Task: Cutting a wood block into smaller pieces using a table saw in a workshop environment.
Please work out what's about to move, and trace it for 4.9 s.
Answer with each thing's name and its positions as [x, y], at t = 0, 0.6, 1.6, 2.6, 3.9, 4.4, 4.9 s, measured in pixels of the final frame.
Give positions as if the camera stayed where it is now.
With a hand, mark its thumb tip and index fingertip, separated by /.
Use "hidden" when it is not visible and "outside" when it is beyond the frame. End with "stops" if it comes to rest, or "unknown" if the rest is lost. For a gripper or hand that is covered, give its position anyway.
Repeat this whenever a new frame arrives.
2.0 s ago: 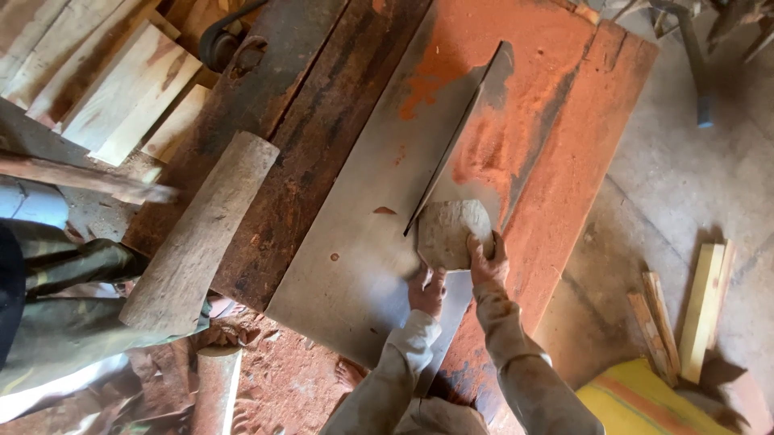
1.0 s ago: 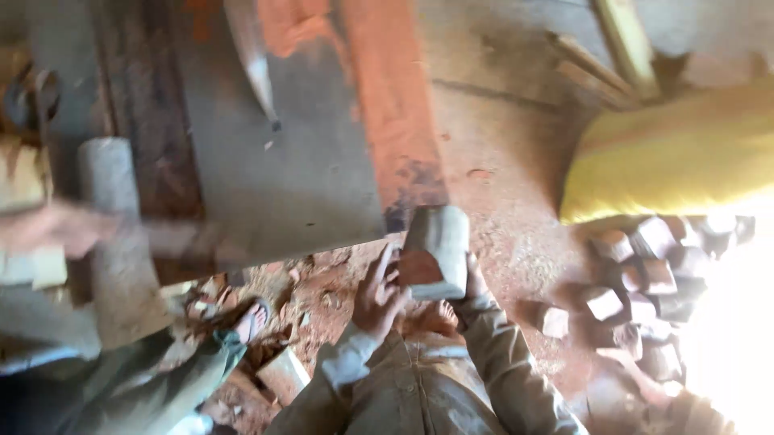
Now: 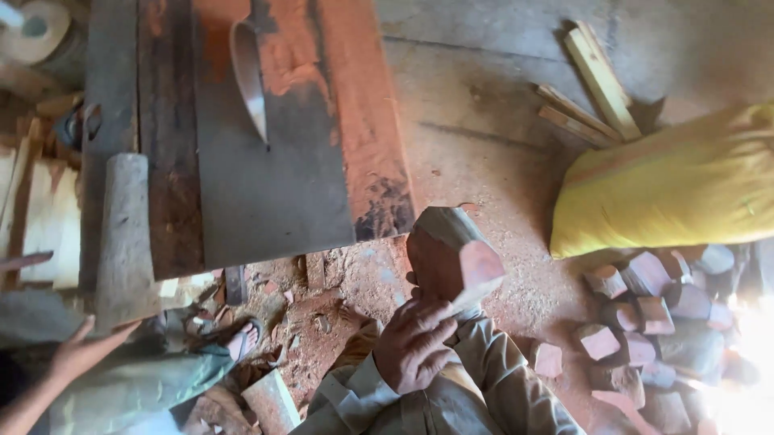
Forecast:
faceted wood block: [452, 259] [339, 215] [331, 198] [329, 178] [309, 154] [308, 151] [307, 146]
left hand: [450, 350]/[453, 323] [320, 242]/[305, 227] [322, 222]/[311, 224] [340, 199]/[343, 218] [321, 173]/[329, 191] [320, 169]/[326, 189] [316, 164]/[322, 184]
right hand: [423, 265]/[414, 270] [351, 208]/[357, 214] [335, 230]/[336, 182] [335, 205]/[314, 150] [323, 179]/[299, 123] [323, 178]/[301, 122] [322, 174]/[297, 116]

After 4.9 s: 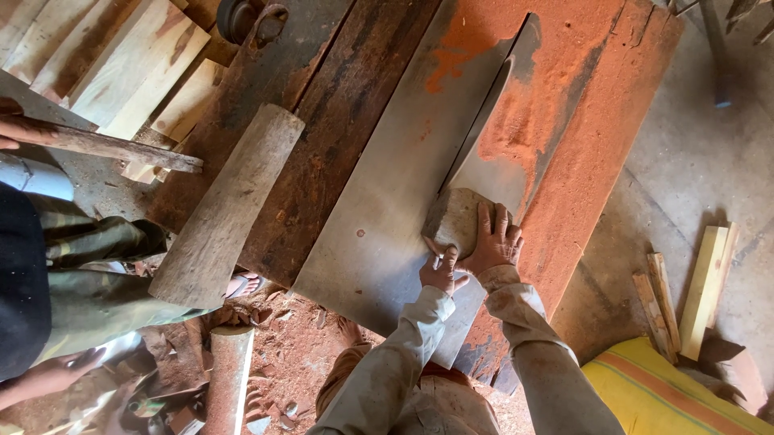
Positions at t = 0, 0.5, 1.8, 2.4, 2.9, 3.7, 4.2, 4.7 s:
faceted wood block: [458, 221] [459, 216] [468, 194] [474, 205] [470, 365] outside outside hidden
left hand: [454, 246]/[435, 250] [456, 240]/[437, 245] [464, 215]/[444, 231] [465, 226]/[448, 241] [453, 396]/[439, 383] outside outside outside
right hand: [456, 266]/[482, 202] [459, 262]/[485, 197] [466, 240]/[493, 173] [482, 244]/[501, 187] [489, 387]/[507, 375] outside outside outside

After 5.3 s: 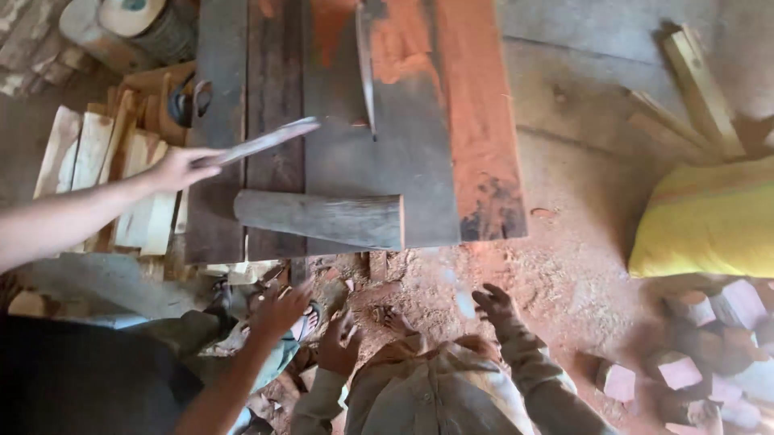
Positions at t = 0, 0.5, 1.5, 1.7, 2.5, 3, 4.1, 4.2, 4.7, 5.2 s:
long grey log: [321, 219] [348, 238] [370, 180] [368, 178] [367, 177] [365, 176] [364, 169] [364, 169] [363, 160] [361, 151]
left hand: [367, 330]/[351, 312] [312, 257]/[315, 210] [343, 188]/[347, 144] [340, 185]/[345, 140] [344, 188]/[346, 143] [343, 182]/[344, 140] [347, 175]/[344, 133] [347, 173]/[344, 131] [348, 163]/[344, 122] [347, 152]/[343, 112]
right hand: [470, 291]/[484, 284] [399, 260]/[421, 221] [439, 183]/[447, 175] [440, 183]/[447, 173] [430, 187]/[442, 129] [426, 184]/[424, 130] [413, 177]/[419, 119] [413, 175]/[419, 117] [412, 165]/[418, 107] [413, 154]/[417, 96]

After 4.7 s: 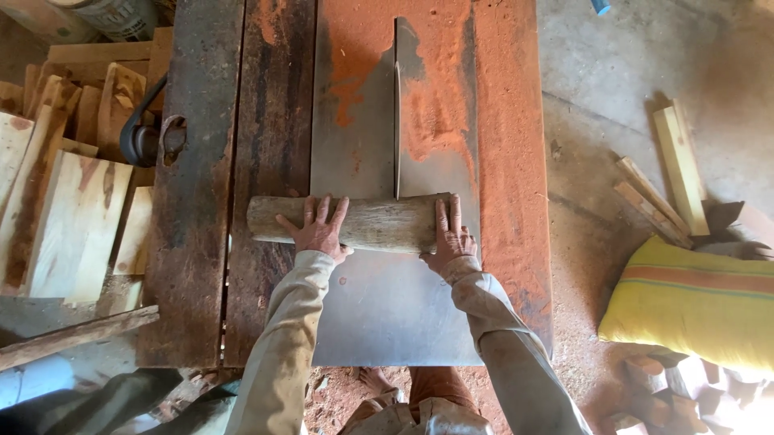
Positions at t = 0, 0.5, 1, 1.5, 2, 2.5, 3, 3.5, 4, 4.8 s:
long grey log: [353, 222] [352, 209] [352, 191] [307, 189] [272, 302] [185, 281] stops
short bark-covered log piece: hidden hidden hidden [428, 174] [454, 287] [450, 280] [430, 235] [425, 222] [427, 215] [424, 209]
left hand: [347, 251]/[346, 200] [346, 236]/[345, 185] [345, 218]/[345, 168] [337, 197]/[306, 160] [303, 308]/[241, 291] [443, 312]/[444, 309] [436, 260]/[430, 269] [434, 246]/[428, 256] [433, 239]/[428, 249] [430, 235]/[425, 244]
right hand: [424, 262]/[440, 200] [424, 247]/[439, 185] [422, 230]/[437, 168] [435, 209]/[437, 145] [467, 324]/[467, 269] [447, 323]/[486, 269] [441, 274]/[458, 213] [438, 259]/[454, 199] [435, 251]/[454, 191] [430, 241]/[447, 188]

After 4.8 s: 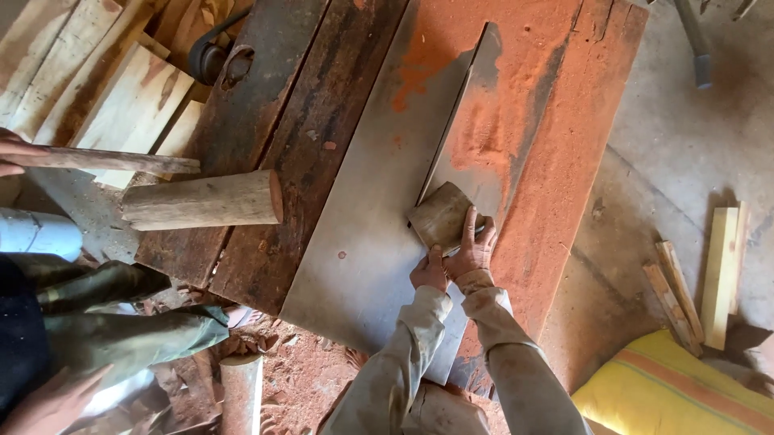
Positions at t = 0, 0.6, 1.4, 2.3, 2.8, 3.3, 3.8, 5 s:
short bark-covered log piece: [444, 217] [444, 213] [448, 200] [496, 382] [480, 418] outside [441, 409] [433, 315]
left hand: [440, 244]/[433, 250] [440, 239]/[433, 245] [442, 222]/[435, 230] [411, 423]/[410, 400] [399, 430]/[398, 401] outside outside/[413, 393] [440, 352]/[426, 337]
right hand: [438, 250]/[474, 205] [438, 245]/[473, 201] [439, 231]/[476, 188] [545, 429]/[489, 381] outside/[495, 396] outside outside/[486, 384] [421, 358]/[457, 292]

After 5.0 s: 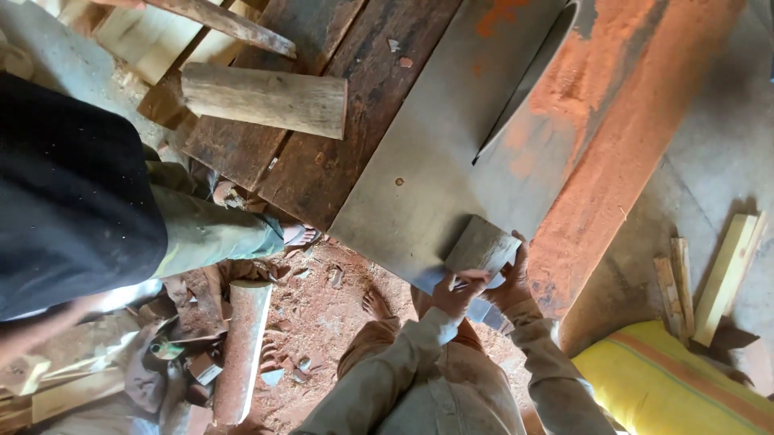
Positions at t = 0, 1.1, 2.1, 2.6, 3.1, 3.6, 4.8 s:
short bark-covered log piece: [483, 250] [489, 250] [463, 251] [472, 247] [482, 231] [483, 206] [487, 183]
left hand: [486, 285]/[466, 273] [489, 279]/[473, 280] [438, 257]/[420, 252] [463, 276]/[448, 274] [480, 256]/[465, 257] [494, 232]/[472, 231] [492, 210]/[473, 209]
right hand: [464, 288]/[513, 230] [483, 290]/[528, 228] [475, 295]/[490, 268] [463, 289]/[519, 244] [477, 271]/[525, 214] [489, 237]/[527, 183] [493, 212]/[533, 157]

